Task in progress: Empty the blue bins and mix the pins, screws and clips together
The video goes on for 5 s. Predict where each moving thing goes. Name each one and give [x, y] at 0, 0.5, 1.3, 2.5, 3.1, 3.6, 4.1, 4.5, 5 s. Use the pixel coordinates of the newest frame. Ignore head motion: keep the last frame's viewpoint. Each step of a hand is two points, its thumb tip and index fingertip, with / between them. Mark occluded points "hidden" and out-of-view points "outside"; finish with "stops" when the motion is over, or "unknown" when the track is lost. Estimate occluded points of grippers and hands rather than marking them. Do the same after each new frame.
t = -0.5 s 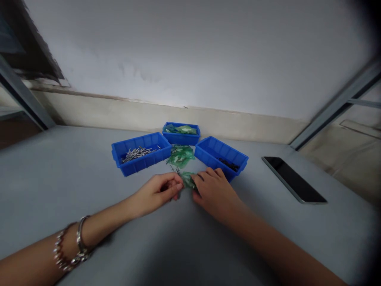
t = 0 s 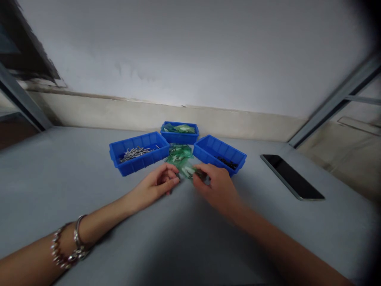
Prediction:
small green plastic bag: [189, 171] [183, 189] [182, 189] [182, 191] [182, 192] [182, 190] [183, 188] stops
left hand: [182, 180]/[179, 175] [181, 178]/[175, 189] [182, 180]/[178, 188] [183, 187]/[180, 194] [184, 189]/[180, 196] [180, 188]/[179, 191] [181, 188]/[175, 192] [183, 187]/[182, 186] [181, 186]/[182, 189]
right hand: [196, 175]/[192, 179] [183, 184]/[182, 189] [180, 188]/[186, 195] [179, 190]/[184, 196] [179, 190]/[189, 201] [180, 189]/[185, 196] [183, 190]/[188, 192] [182, 191]/[185, 194] [181, 188]/[186, 192]

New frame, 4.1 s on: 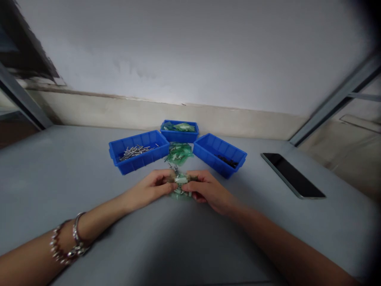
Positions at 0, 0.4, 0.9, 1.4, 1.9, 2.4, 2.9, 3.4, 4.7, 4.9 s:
small green plastic bag: [181, 186] [180, 186] [179, 184] [179, 187] [179, 186] [178, 185] [178, 186] [179, 187] [178, 181] [179, 173]
left hand: [180, 186]/[175, 190] [182, 185]/[181, 184] [181, 184]/[181, 187] [180, 187]/[176, 192] [181, 189]/[183, 194] [181, 187]/[184, 191] [181, 190]/[184, 195] [181, 188]/[183, 192] [177, 174]/[179, 177] [168, 159]/[175, 175]
right hand: [182, 189]/[187, 190] [182, 189]/[185, 192] [180, 186]/[185, 190] [180, 188]/[187, 191] [182, 187]/[191, 191] [180, 184]/[186, 190] [180, 188]/[188, 192] [180, 188]/[189, 191] [181, 181]/[185, 186] [185, 176]/[187, 178]

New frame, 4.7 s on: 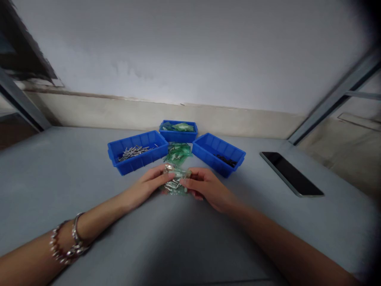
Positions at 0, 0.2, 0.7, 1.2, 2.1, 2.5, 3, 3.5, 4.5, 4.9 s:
small green plastic bag: [176, 180] [177, 173] [179, 181] [180, 182] [184, 123] [180, 126] stops
small bunch of silver pins: hidden hidden hidden hidden [170, 166] [170, 166] [170, 166] [171, 169] [171, 175] [171, 178]
left hand: [176, 174]/[178, 177] [167, 159]/[173, 175] [177, 178]/[174, 181] [179, 179]/[171, 183] [180, 183]/[176, 184] [181, 188]/[177, 186] [179, 191]/[174, 191] [180, 186]/[173, 190] [165, 172]/[169, 167] [167, 177]/[167, 179]
right hand: [179, 181]/[184, 186] [184, 176]/[186, 177] [193, 178]/[180, 177] [188, 165]/[185, 179] [189, 125]/[189, 126] [188, 125]/[185, 129] [184, 130]/[186, 127] [182, 172]/[179, 164] [174, 180]/[171, 175] [177, 178]/[175, 180]

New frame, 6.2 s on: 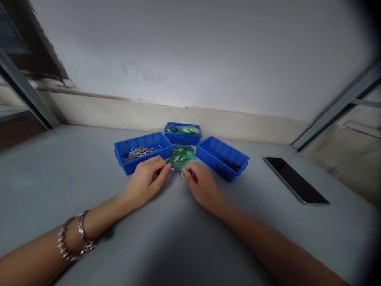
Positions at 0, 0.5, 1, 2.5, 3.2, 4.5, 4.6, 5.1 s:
a few silver pins: [180, 176] hidden hidden [179, 175] [177, 178] [150, 149] [150, 149] hidden
left hand: [171, 165]/[164, 178] [146, 147]/[140, 149] [147, 148]/[140, 147] [175, 180]/[178, 182] [176, 183]/[182, 174] [151, 150]/[147, 150] [151, 150]/[147, 150] [168, 171]/[171, 167]
right hand: [184, 170]/[186, 179] [186, 178]/[181, 180] [186, 178]/[182, 177] [180, 180]/[180, 178] [178, 179]/[179, 182] [183, 180]/[181, 172] [182, 180]/[180, 170] [182, 179]/[181, 163]

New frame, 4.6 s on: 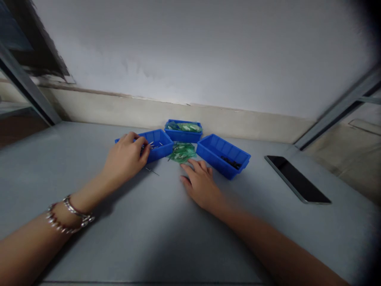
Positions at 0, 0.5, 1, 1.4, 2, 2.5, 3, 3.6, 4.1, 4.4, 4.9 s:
small green plastic bag: [182, 155] [182, 155] [182, 155] [182, 155] [181, 152] [180, 171] stops
left hand: [150, 146]/[146, 146] [167, 167]/[170, 163] [174, 179]/[180, 167] [176, 181]/[182, 169] [172, 168]/[172, 156] [182, 174]/[179, 171] [180, 170]/[176, 168] [172, 155]/[175, 163] [175, 163]/[172, 159] [173, 161]/[169, 155] [176, 164]/[171, 159]
right hand: [181, 176]/[180, 166] [181, 176]/[180, 160] [180, 173]/[179, 157] [181, 169]/[179, 161] [186, 163]/[179, 158] [183, 168]/[184, 162] [178, 172]/[176, 169] [181, 170]/[179, 169] [184, 172]/[183, 154] [190, 164]/[189, 172] [186, 160]/[189, 174]

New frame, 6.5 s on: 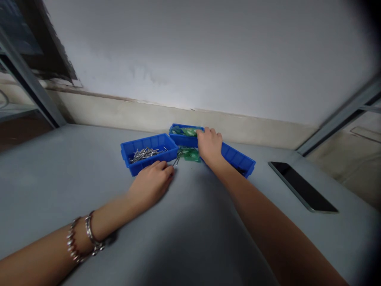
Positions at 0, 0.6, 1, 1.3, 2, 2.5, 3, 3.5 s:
left hand: [172, 175]/[171, 176] [172, 175]/[171, 178] [171, 175]/[170, 175] [162, 174]/[163, 172] [153, 178]/[162, 175] [156, 177]/[163, 173] [149, 184]/[159, 181] [157, 179]/[169, 173]
right hand: [203, 136]/[198, 137] [199, 142]/[195, 132] [197, 142]/[195, 128] [183, 182]/[179, 165] [184, 191]/[177, 182] [185, 191]/[178, 181] stops

